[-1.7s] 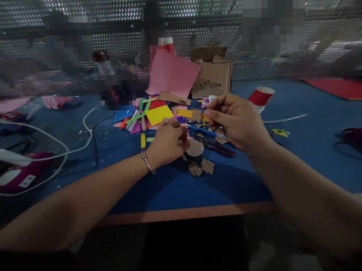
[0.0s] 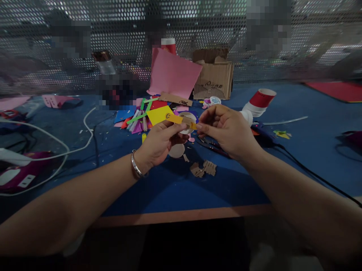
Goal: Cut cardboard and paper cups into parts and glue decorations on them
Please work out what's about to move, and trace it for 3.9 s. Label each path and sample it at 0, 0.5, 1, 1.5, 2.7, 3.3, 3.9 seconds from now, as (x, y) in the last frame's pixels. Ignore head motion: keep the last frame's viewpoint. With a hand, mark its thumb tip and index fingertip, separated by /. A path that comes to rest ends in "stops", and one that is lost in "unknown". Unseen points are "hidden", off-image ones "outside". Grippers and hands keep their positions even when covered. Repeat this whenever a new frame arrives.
yellow paper strip with cardboard piece: (182, 121) (183, 121) (166, 113) (167, 113) (168, 116) (176, 123) (175, 123)
white paper cup base: (188, 121) (187, 121) (167, 111) (168, 110) (169, 115) hidden hidden
white paper cup base: (176, 151) (176, 151) (175, 150) (175, 151) (191, 138) (190, 129) (187, 131)
left hand: (189, 125)/(189, 124) (190, 126)/(187, 125) (173, 115)/(169, 117) (173, 116)/(170, 117) (177, 119)/(173, 118) (192, 135)/(186, 129) (192, 136)/(186, 134)
right hand: (190, 127)/(201, 121) (190, 128)/(201, 121) (181, 151)/(183, 148) (184, 155)/(183, 157) (190, 143)/(191, 132) (196, 139)/(187, 119) (197, 141)/(183, 123)

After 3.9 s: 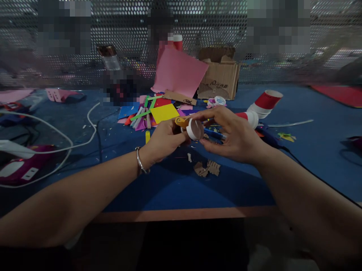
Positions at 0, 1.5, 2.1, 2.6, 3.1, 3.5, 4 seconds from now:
white paper cup base: hidden (187, 129) (186, 129) (186, 129) (187, 128) (187, 125) (189, 137)
left hand: (197, 135)/(191, 133) (206, 134)/(201, 131) (201, 134)/(190, 128) (202, 138)/(192, 129) (202, 132)/(198, 124) (199, 123)/(199, 131) (197, 123)/(198, 128)
right hand: (203, 140)/(190, 122) (202, 140)/(192, 126) (203, 140)/(198, 137) (202, 140)/(198, 140) (202, 140)/(196, 139) (200, 139)/(196, 137) (200, 140)/(195, 140)

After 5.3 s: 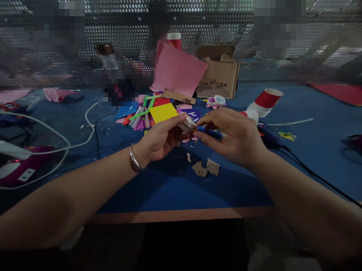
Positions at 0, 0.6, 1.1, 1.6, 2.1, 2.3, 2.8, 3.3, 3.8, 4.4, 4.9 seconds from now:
yellow paper strip with cardboard piece: hidden hidden hidden hidden hidden (187, 120) (186, 124) (194, 131) (189, 118) (177, 109) (194, 130)
white paper cup base: (190, 123) (191, 127) (193, 129) (192, 129) (190, 122) (192, 128) (192, 134) (197, 143) (192, 129) (184, 118) (185, 119)
left hand: (186, 114)/(190, 120) (191, 118)/(193, 124) (194, 119)/(195, 127) (193, 121)/(195, 127) (197, 127)/(195, 125) (201, 138)/(196, 130) (198, 142)/(193, 138) (195, 146)/(195, 147) (198, 133)/(194, 129) (190, 120)/(186, 118) (191, 123)/(187, 118)
right hand: (196, 133)/(197, 130) (198, 135)/(197, 136) (200, 135)/(199, 138) (200, 137)/(199, 139) (203, 136)/(196, 137) (201, 133)/(194, 134) (198, 133)/(194, 134) (193, 129)/(197, 130) (199, 119)/(203, 123) (193, 130)/(197, 135) (195, 127)/(200, 132)

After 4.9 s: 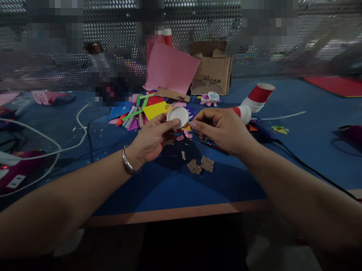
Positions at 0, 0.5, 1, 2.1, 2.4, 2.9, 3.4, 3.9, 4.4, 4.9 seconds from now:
yellow paper strip with cardboard piece: (187, 128) (188, 130) (171, 110) (183, 130) (184, 132) (184, 119) (183, 119) (184, 153) stops
white paper cup base: (178, 117) (181, 118) (181, 119) (186, 130) (187, 133) (187, 131) (187, 134) (187, 137) stops
left hand: (183, 121)/(180, 116) (186, 122)/(184, 118) (188, 123)/(180, 118) (193, 145)/(188, 118) (194, 150)/(189, 123) (198, 137)/(189, 132) (192, 132)/(187, 139) (196, 124)/(189, 143) (193, 122)/(194, 138) (194, 134)/(193, 140)
right hand: (187, 125)/(193, 130) (184, 122)/(195, 128) (186, 123)/(196, 123) (193, 122)/(192, 122) (189, 124)/(190, 125) (191, 123)/(191, 122) (194, 124)/(192, 127) (188, 118)/(192, 122) (189, 117)/(196, 122) (187, 122)/(194, 125)

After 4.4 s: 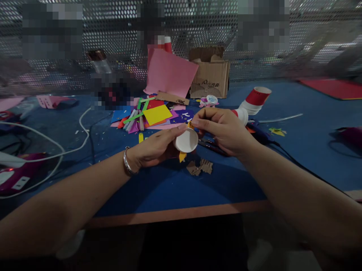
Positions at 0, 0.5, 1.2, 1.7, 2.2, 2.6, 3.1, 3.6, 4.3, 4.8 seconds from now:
yellow paper strip with cardboard piece: (183, 156) (184, 155) (176, 142) (174, 138) (183, 128) (173, 136) (182, 150) (181, 160) (180, 165) (184, 152)
white paper cup base: hidden hidden (172, 130) (169, 127) (176, 113) (168, 124) (178, 137) hidden hidden hidden
white paper cup base: (186, 140) (187, 141) (179, 129) (175, 125) (184, 111) (174, 122) (186, 136) (181, 148) (178, 153) (182, 139)
left hand: (191, 125)/(192, 141) (193, 136)/(192, 142) (170, 127)/(171, 128) (168, 122)/(171, 124) (174, 113)/(176, 117) (165, 120)/(168, 123) (175, 133)/(177, 133) (180, 144)/(177, 144) (177, 153)/(167, 154) (182, 140)/(175, 139)
right hand: (187, 121)/(195, 125) (186, 125)/(192, 128) (214, 109)/(216, 112) (227, 104)/(226, 104) (225, 106)/(225, 107) (209, 141)/(212, 143) (222, 115)/(223, 117) (260, 118)/(262, 120) (257, 116)/(264, 117) (250, 127)/(262, 131)

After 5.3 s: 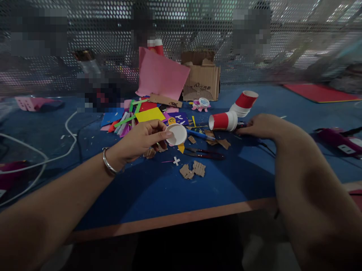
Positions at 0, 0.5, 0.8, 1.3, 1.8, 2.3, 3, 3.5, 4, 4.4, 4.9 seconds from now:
yellow paper strip with cardboard piece: (180, 148) (182, 142) (171, 126) (175, 133) (180, 138) (182, 139) (182, 138) (182, 137) (174, 129) stops
white paper cup base: hidden hidden (180, 134) (184, 140) (188, 143) (189, 144) (188, 143) (188, 143) hidden hidden hidden
white paper cup base: (176, 134) (176, 130) (175, 137) (179, 142) (182, 146) (183, 148) (182, 147) (182, 146) (182, 139) stops
blue hot glue gun: (245, 131) (249, 127) (260, 117) (235, 118) (227, 122) (227, 123) (228, 122) (228, 122) (237, 118) (235, 118) (233, 119)
left hand: (175, 134)/(168, 134) (173, 131)/(167, 130) (175, 141)/(170, 132) (178, 145)/(175, 138) (179, 149)/(179, 140) (180, 149)/(179, 142) (179, 149)/(179, 143) (179, 150)/(178, 144) (180, 145)/(176, 137) (180, 146)/(178, 139) (180, 148)/(178, 140)
right hand: (236, 132)/(250, 133) (250, 127)/(265, 134) (269, 121)/(283, 122) (237, 128)/(251, 115) (228, 133)/(245, 121) (227, 135)/(242, 125) (230, 134)/(243, 129) (231, 134)/(244, 129) (234, 131)/(252, 125) (234, 131)/(249, 126) (235, 131)/(248, 130)

